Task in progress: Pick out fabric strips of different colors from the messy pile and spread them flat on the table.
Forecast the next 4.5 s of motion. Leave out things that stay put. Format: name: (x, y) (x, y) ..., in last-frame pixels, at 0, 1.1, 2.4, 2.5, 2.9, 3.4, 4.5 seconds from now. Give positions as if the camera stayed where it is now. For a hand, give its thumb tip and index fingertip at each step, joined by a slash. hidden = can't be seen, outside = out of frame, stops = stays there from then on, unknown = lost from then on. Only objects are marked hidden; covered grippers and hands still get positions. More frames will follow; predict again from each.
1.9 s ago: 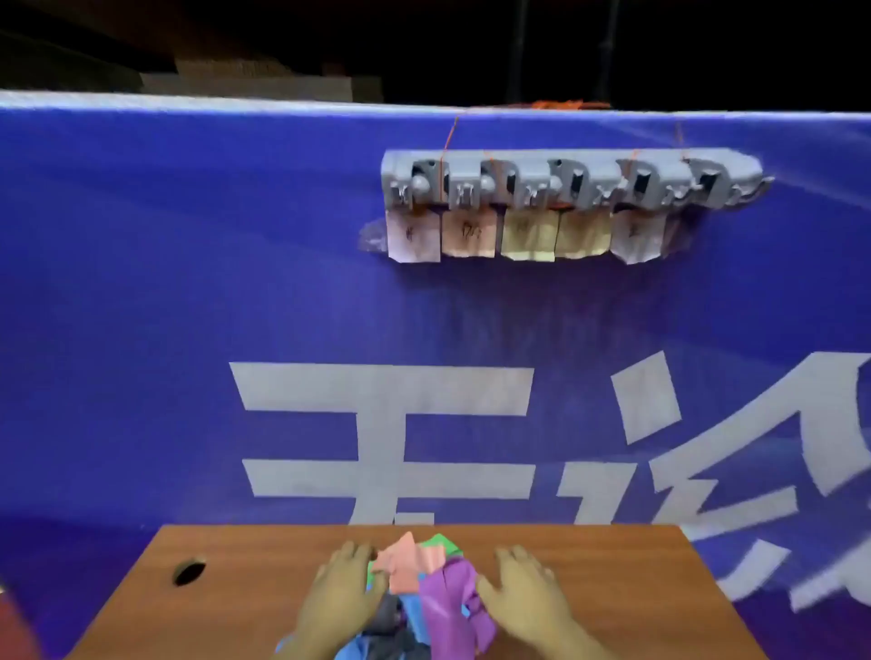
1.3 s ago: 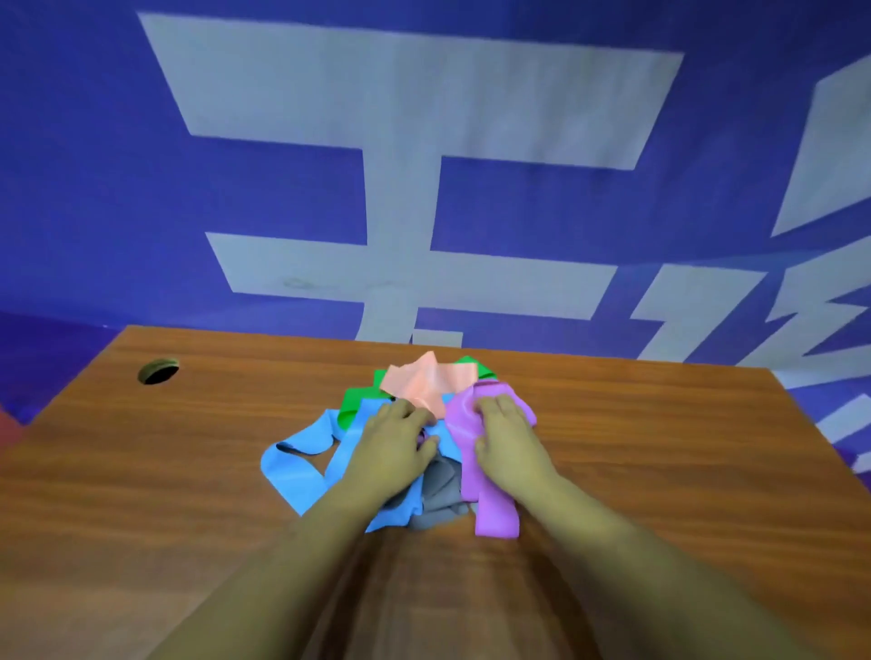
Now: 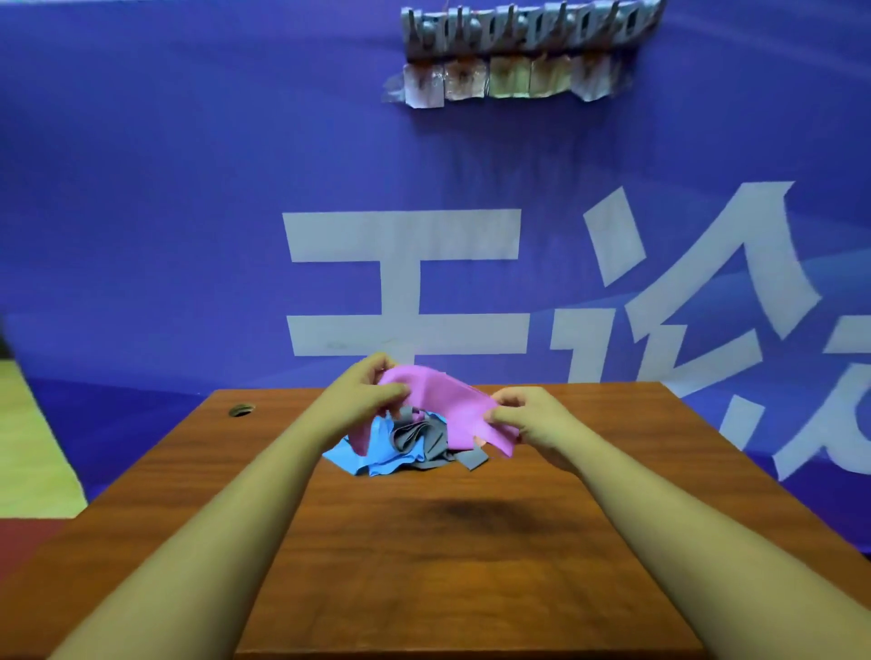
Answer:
purple fabric strip: (438, 395) (445, 497) (443, 485) stops
purple fabric strip: hidden (455, 414) (453, 410) (453, 409) (463, 384) (440, 406) (444, 428)
left hand: (408, 389)/(400, 388) (369, 488)/(368, 491) (436, 432)/(438, 421) (436, 433)/(440, 421) (432, 433)/(442, 426) (458, 357)/(469, 360) (365, 477)/(364, 466)
right hand: (488, 420)/(487, 423) (521, 487)/(520, 472) (464, 436)/(474, 447) (460, 441)/(470, 447) (476, 385)/(474, 380) (467, 341)/(454, 337) (513, 381)/(515, 376)

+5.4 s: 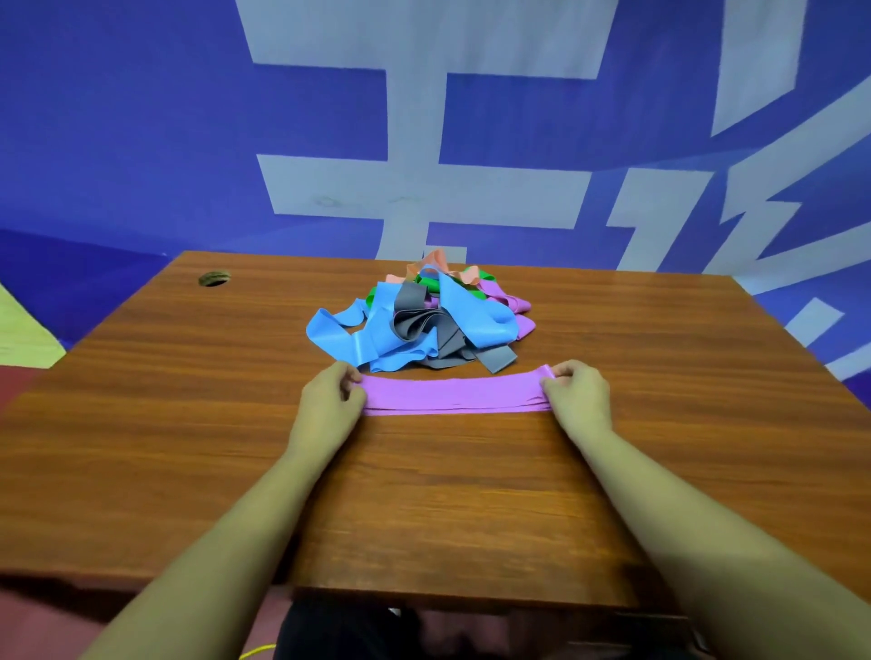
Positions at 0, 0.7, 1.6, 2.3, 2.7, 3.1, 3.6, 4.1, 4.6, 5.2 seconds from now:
blue fabric strip: (340, 339) (340, 339) (366, 325) (385, 260) (409, 307) (446, 370) (472, 405) (454, 454) (437, 452) (447, 450)
blue fabric strip: (391, 333) (391, 333) (391, 333) (391, 333) (391, 333) (391, 333) (391, 333) (391, 333) (391, 333) (382, 380)
left hand: (353, 393)/(359, 386) (370, 398)/(375, 384) (360, 351)/(363, 345) (396, 271)/(390, 257) (414, 298)/(421, 295) (442, 387)/(436, 380) (394, 486)/(395, 469) (331, 447)/(334, 437) (331, 438)/(335, 433) (372, 419)/(379, 402)
right hand: (548, 380)/(547, 378) (539, 393)/(530, 381) (405, 345)/(401, 335) (403, 217)/(406, 225) (465, 201)/(468, 212) (518, 294)/(513, 296) (593, 315)/(596, 318) (570, 434)/(571, 439) (540, 425)/(543, 406) (421, 391)/(415, 382)

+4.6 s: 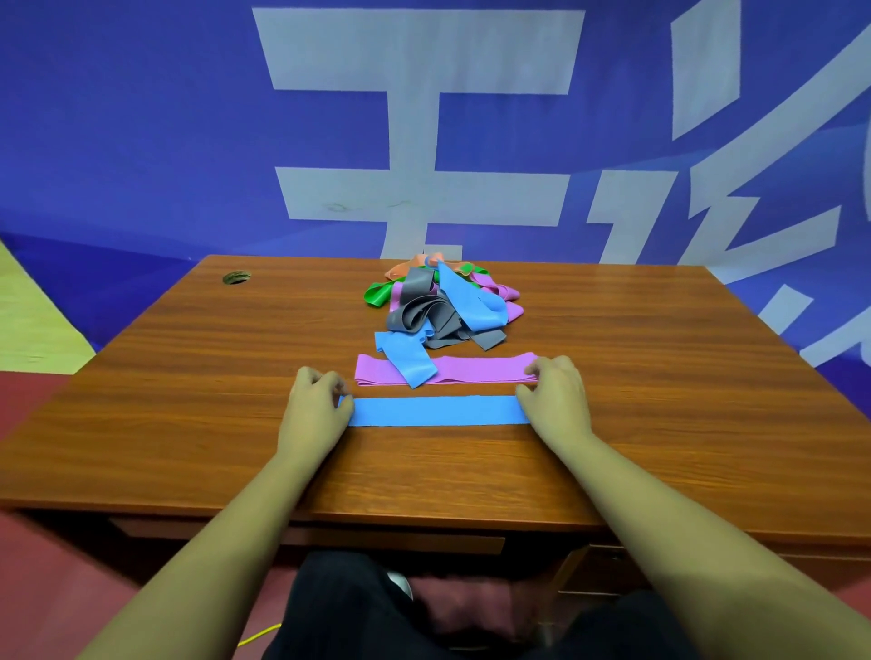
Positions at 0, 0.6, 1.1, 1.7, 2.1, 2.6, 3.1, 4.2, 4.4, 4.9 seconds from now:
blue fabric strip: (406, 355) (393, 338) (396, 265) (437, 242) (441, 272) (445, 284) (454, 311) (440, 407) stops
gray fabric strip: hidden hidden hidden hidden hidden hidden hidden (403, 332) (403, 332) (421, 321)
left hand: (344, 401)/(347, 397) (379, 388)/(385, 374) (385, 360)/(385, 357) (456, 273)/(421, 230) (428, 198)/(456, 214) (456, 315)/(462, 310) (390, 369)/(395, 366) (349, 400)/(347, 392) (345, 399)/(344, 385) (405, 321)/(398, 304)
right hand: (524, 387)/(526, 372) (421, 363)/(416, 356) (431, 213)/(424, 220) (451, 151)/(442, 176) (469, 178)/(449, 179) (461, 167)/(467, 185) (543, 218)/(540, 236) (529, 390)/(539, 389) (535, 387)/(538, 379) (453, 325)/(451, 311)

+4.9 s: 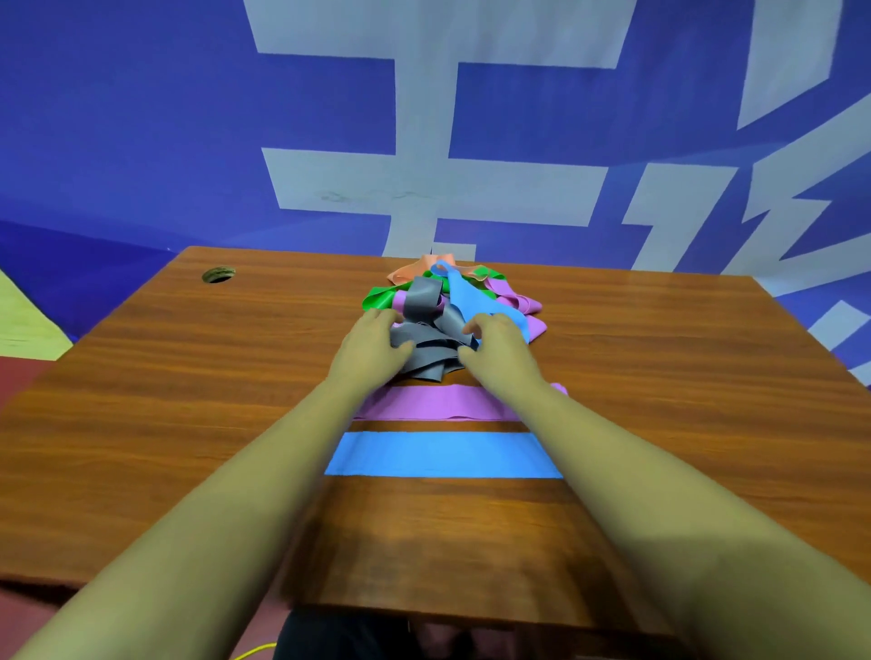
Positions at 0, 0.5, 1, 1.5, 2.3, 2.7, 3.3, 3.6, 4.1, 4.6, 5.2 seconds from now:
gray fabric strip: (429, 343) (433, 312) (415, 208) (412, 326) (437, 468) (448, 517) (441, 511) (448, 518) stops
gray fabric strip: hidden hidden (436, 357) (436, 357) (436, 357) (436, 357) (436, 357) (436, 357) (446, 371) (452, 299) (461, 373)
left hand: (409, 343)/(401, 320) (399, 293)/(409, 285) (407, 213)/(405, 195) (429, 348)/(426, 316) (359, 500)/(336, 510) (330, 520)/(329, 497) (326, 471)/(328, 460) (386, 394)/(391, 385) (435, 375)/(433, 372) (439, 323)/(431, 315) (395, 370)/(386, 383)
right hand: (466, 349)/(464, 331) (467, 305)/(465, 303) (496, 214)/(493, 216) (514, 285)/(503, 290) (575, 415)/(575, 412) (580, 496)/(581, 500) (560, 476)/(557, 453) (483, 405)/(484, 391) (455, 375)/(444, 359) (497, 263)/(490, 258) (557, 351)/(570, 338)

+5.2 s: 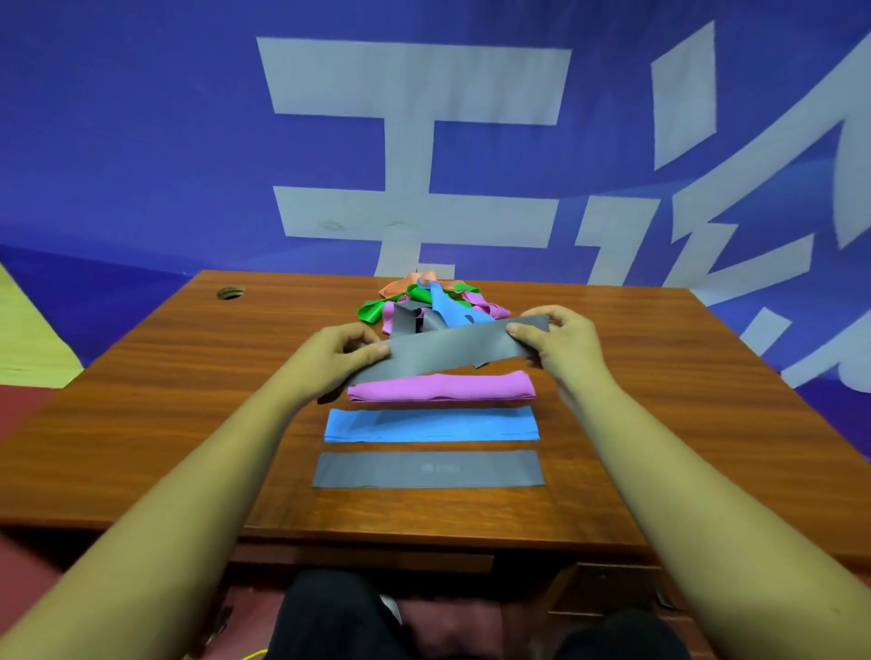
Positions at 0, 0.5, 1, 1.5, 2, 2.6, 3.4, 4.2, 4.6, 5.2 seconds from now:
gray fabric strip: (438, 350) (432, 450) (427, 466) (433, 468) stops
blue fabric strip: (456, 308) (456, 308) (456, 308) (456, 308) (456, 308) (454, 297) (492, 285) (439, 344) (465, 301) (477, 330)
left hand: (387, 345)/(381, 355) (353, 451)/(355, 432) (329, 449)/(336, 443) (328, 448)/(332, 446) (411, 363)/(414, 348) (428, 367)/(429, 357) (494, 263)/(492, 255) (465, 238)/(462, 218) (463, 229)/(467, 220) (488, 331)/(502, 313)
right hand: (509, 329)/(518, 320) (514, 426)/(526, 422) (524, 443)/(531, 437) (531, 445)/(534, 433) (479, 352)/(485, 332) (480, 321)/(479, 322) (506, 185)/(512, 188) (479, 242)/(480, 232) (483, 228)/(482, 235) (484, 219)/(485, 228)

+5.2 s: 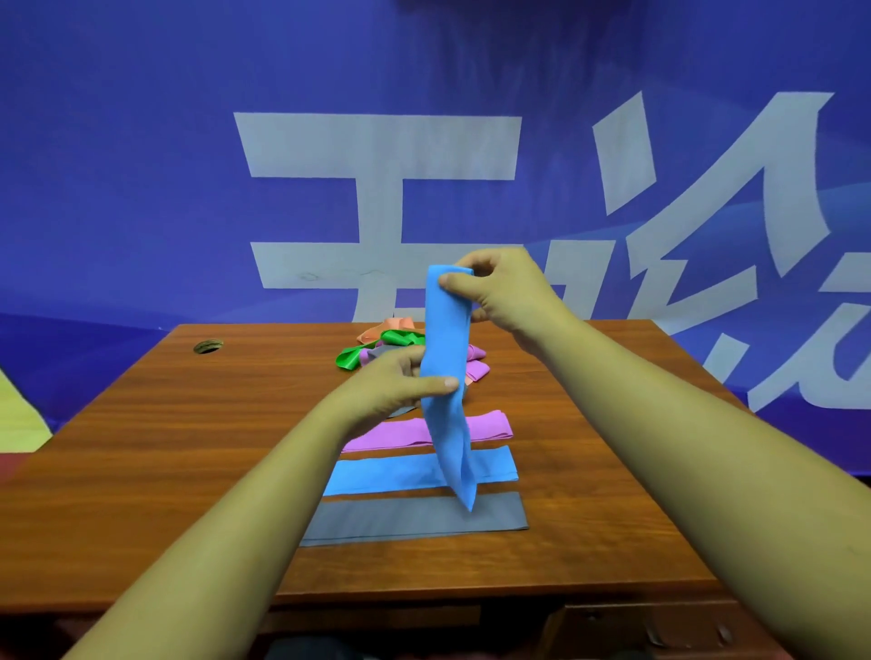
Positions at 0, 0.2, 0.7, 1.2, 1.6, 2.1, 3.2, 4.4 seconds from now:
blue fabric strip: (445, 381) (444, 362) (414, 408) (410, 470) stops
gray fabric strip: (413, 379) (413, 379) (413, 379) (413, 379) (413, 379) (413, 379) (425, 343) (388, 354)
left hand: (456, 380)/(469, 362) (435, 438)/(441, 418) (340, 449)/(341, 439) (316, 467)/(323, 453) (319, 472)/(326, 457) (344, 411)/(344, 405) (408, 344)/(421, 328) (394, 409)/(400, 378)
right hand: (446, 277)/(448, 284) (476, 275)/(476, 280) (508, 367)/(509, 367) (502, 452)/(508, 455) (504, 454)/(509, 449) (456, 400)/(458, 395) (462, 327)/(459, 329) (431, 324)/(428, 326)

